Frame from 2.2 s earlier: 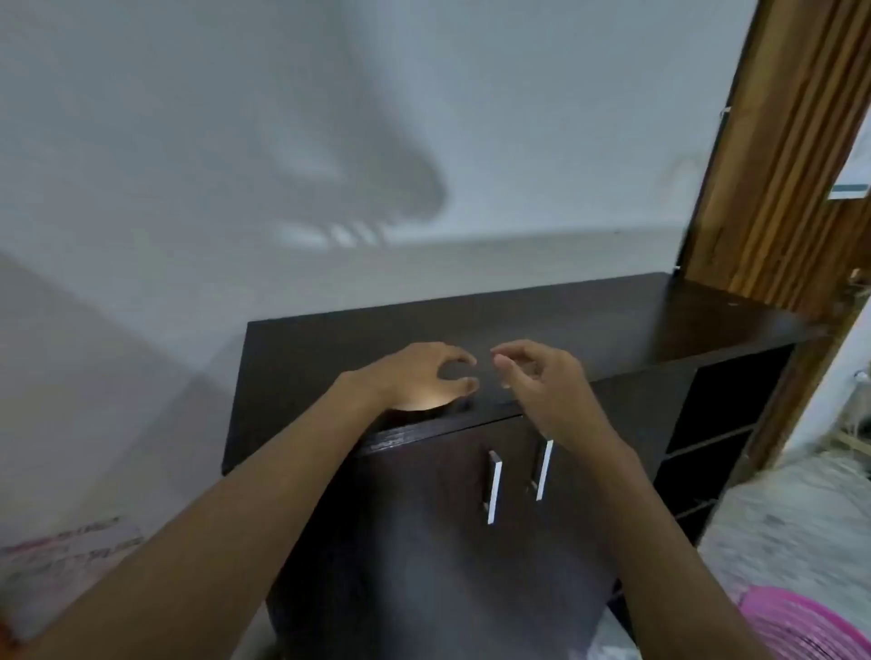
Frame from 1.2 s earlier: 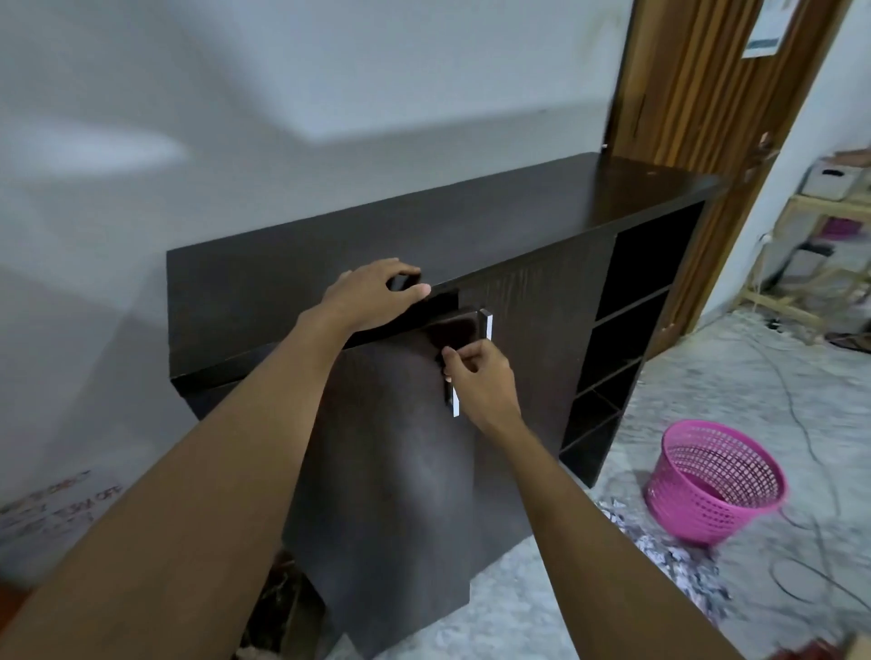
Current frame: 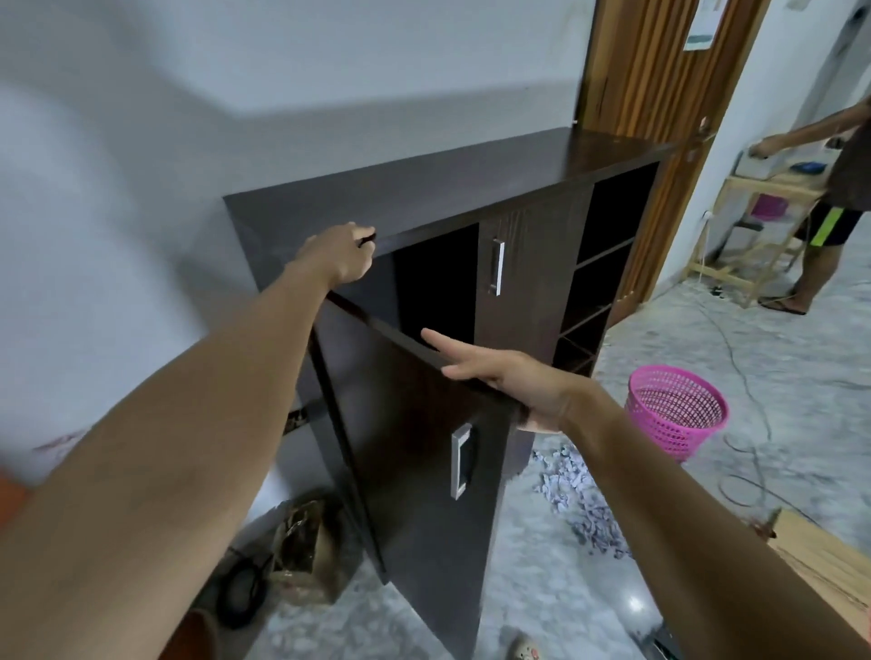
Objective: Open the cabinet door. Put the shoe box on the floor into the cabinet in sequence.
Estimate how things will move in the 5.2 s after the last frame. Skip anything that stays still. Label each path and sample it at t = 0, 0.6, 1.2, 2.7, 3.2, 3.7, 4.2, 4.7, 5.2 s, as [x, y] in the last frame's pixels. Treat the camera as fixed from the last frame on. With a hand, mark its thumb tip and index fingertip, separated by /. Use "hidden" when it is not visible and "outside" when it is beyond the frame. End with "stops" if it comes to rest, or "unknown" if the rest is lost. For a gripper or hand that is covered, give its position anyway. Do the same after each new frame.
dark wooden cabinet door: [415, 469] [379, 489] [320, 581] stops
dark wooden cabinet door: [524, 313] [524, 313] [524, 313] [596, 351] [616, 342] [617, 335] [624, 330] stops
left hand: [371, 244]/[370, 228] [362, 251]/[365, 236] [452, 226]/[445, 208] [488, 203]/[485, 194] [548, 196]/[547, 180] [554, 198]/[552, 175] [615, 252]/[599, 234] [751, 396]/[746, 391] [842, 512]/[831, 507]
right hand: [442, 371]/[418, 338] [349, 382]/[346, 339] [513, 267]/[513, 264] [661, 259]/[659, 272] [726, 237]/[734, 221] [726, 239]/[742, 212] [718, 283]/[738, 265] [845, 467]/[846, 457] outside

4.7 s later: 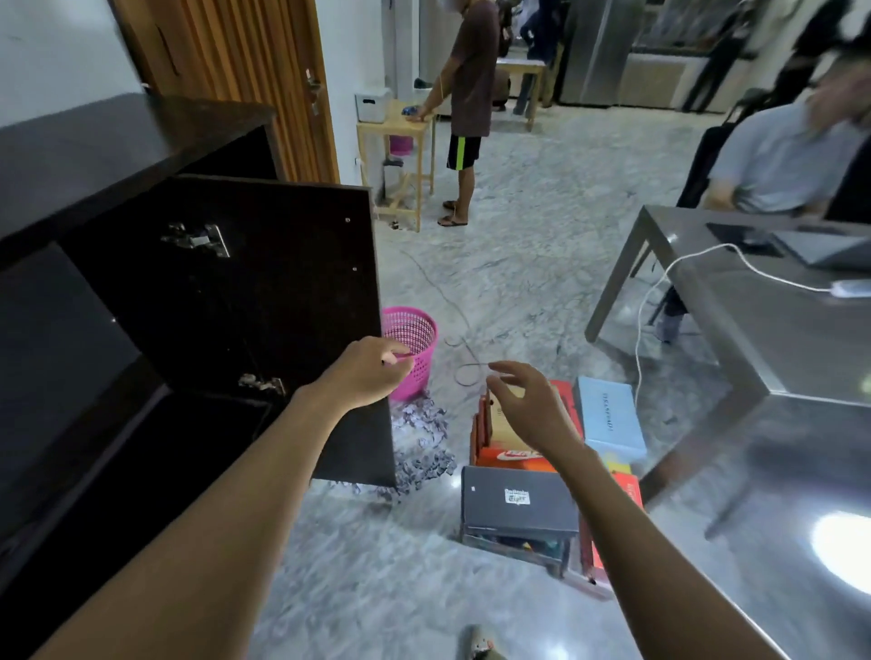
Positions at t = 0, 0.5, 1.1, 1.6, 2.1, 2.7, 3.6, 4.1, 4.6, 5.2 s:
dark navy Onitsuka Tiger shoe box: [519, 504] [519, 504] [516, 503] [513, 513] [448, 514] [338, 528] [251, 609] [229, 609] [194, 609] [172, 611]
left hand: [412, 358]/[411, 350] [505, 399]/[500, 395] [484, 485]/[465, 472] [474, 495]/[477, 504] [395, 510]/[400, 514] [282, 561]/[297, 556] outside outside [203, 655]/[165, 657] [194, 654]/[144, 653]
right hand: [489, 378]/[488, 366] [561, 413]/[557, 405] [552, 497]/[568, 491] [563, 509]/[555, 506] [500, 506]/[494, 502] [379, 490]/[380, 484] [276, 568]/[273, 550] [252, 586]/[260, 546] [226, 586]/[218, 559] [216, 588]/[196, 559]

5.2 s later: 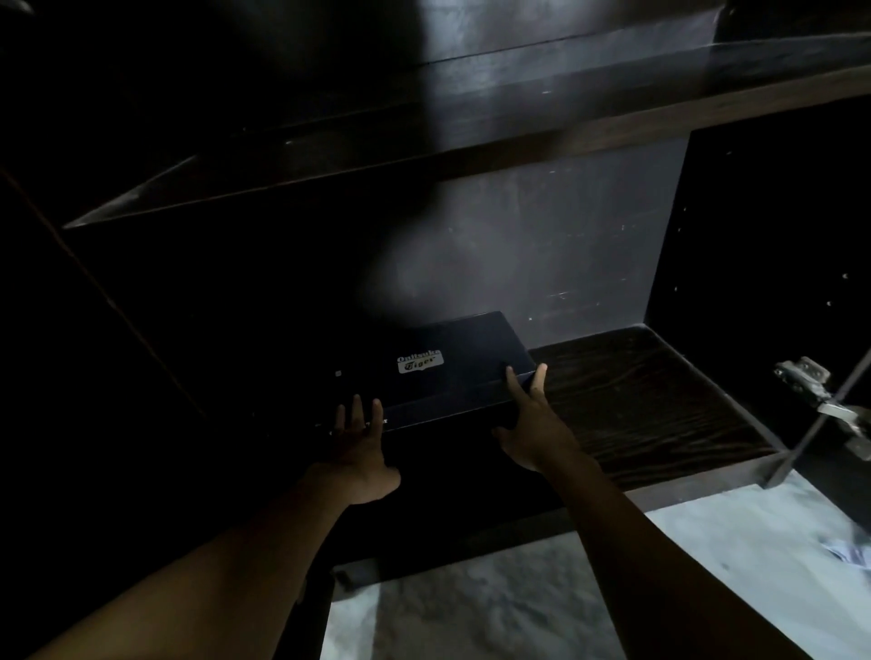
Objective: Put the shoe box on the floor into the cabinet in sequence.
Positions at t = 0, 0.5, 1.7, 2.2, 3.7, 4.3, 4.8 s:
dark navy Onitsuka Tiger shoe box: [427, 378] [429, 419] stops
tan shoe box with diamond logo: hidden hidden hidden hidden outside [443, 385] [416, 355]
left hand: [398, 471]/[375, 394] [502, 459]/[499, 436] unknown
right hand: [492, 432]/[510, 365] [598, 449]/[610, 420] unknown

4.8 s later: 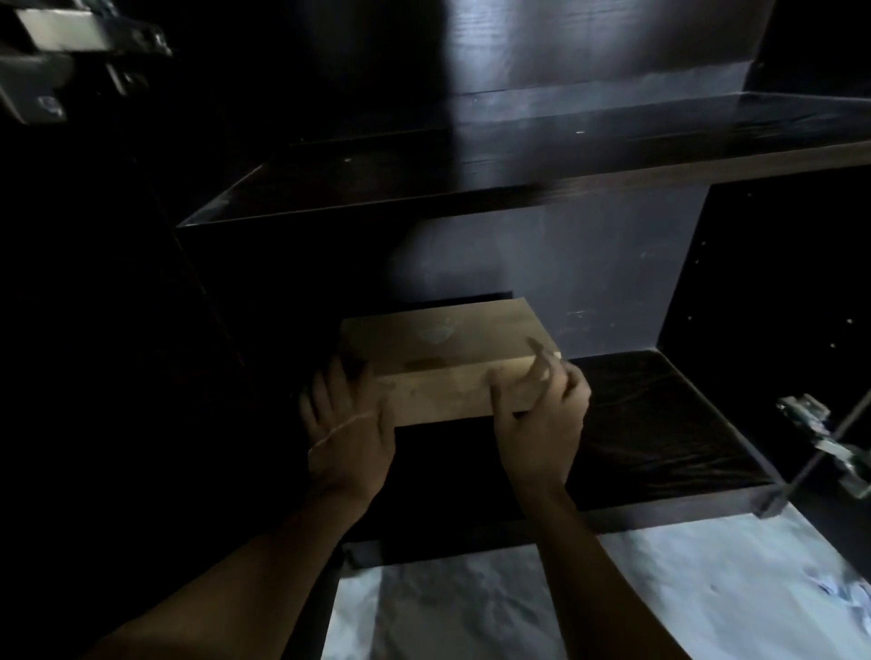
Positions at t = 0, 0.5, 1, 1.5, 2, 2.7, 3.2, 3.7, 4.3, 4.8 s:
tan shoe box with diamond logo: [442, 357] [437, 331] [430, 336] [421, 393] stops
black patterned Skechers Foamies shoe box: hidden hidden hidden hidden hidden hidden hidden hidden outside [529, 337]
left hand: [387, 408]/[363, 374] [401, 403]/[372, 338] [431, 389]/[413, 334] outside/[850, 586] unknown
right hand: [495, 376]/[540, 351] [471, 368]/[501, 317] [514, 370]/[529, 341] outside unknown

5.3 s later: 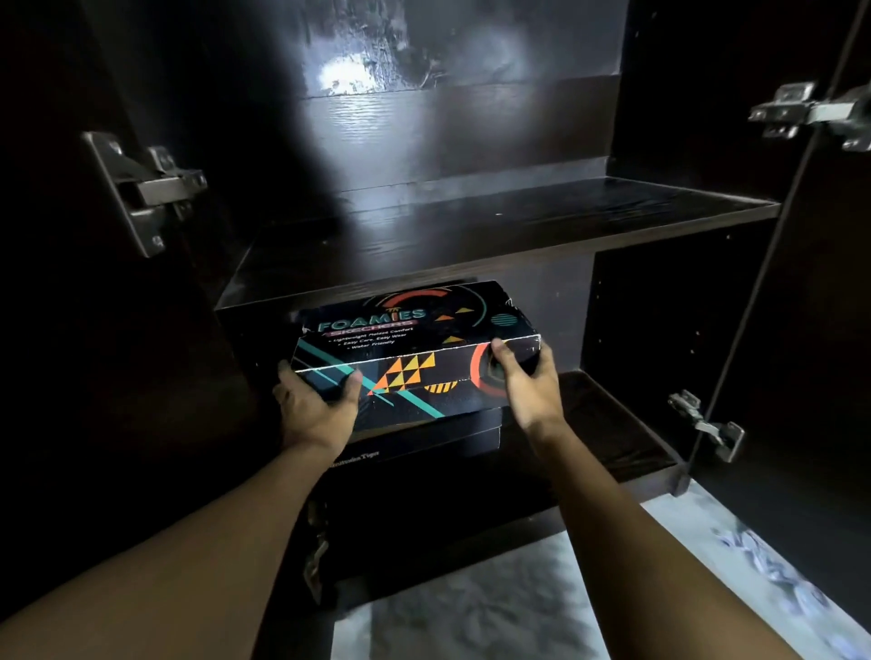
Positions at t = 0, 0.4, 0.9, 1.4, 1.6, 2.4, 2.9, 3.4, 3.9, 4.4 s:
black patterned Skechers Foamies shoe box: [415, 354] [410, 340] [397, 337] [388, 346] [388, 346] hidden hidden hidden hidden hidden
left hand: [354, 371]/[285, 359] [384, 390]/[344, 332] [386, 399]/[334, 326] [529, 421]/[525, 415] [696, 493]/[702, 493] unknown
right hand: [495, 345]/[512, 340] [460, 350]/[524, 314] [444, 351]/[503, 307] [580, 421]/[587, 403] [778, 530]/[775, 505] unknown

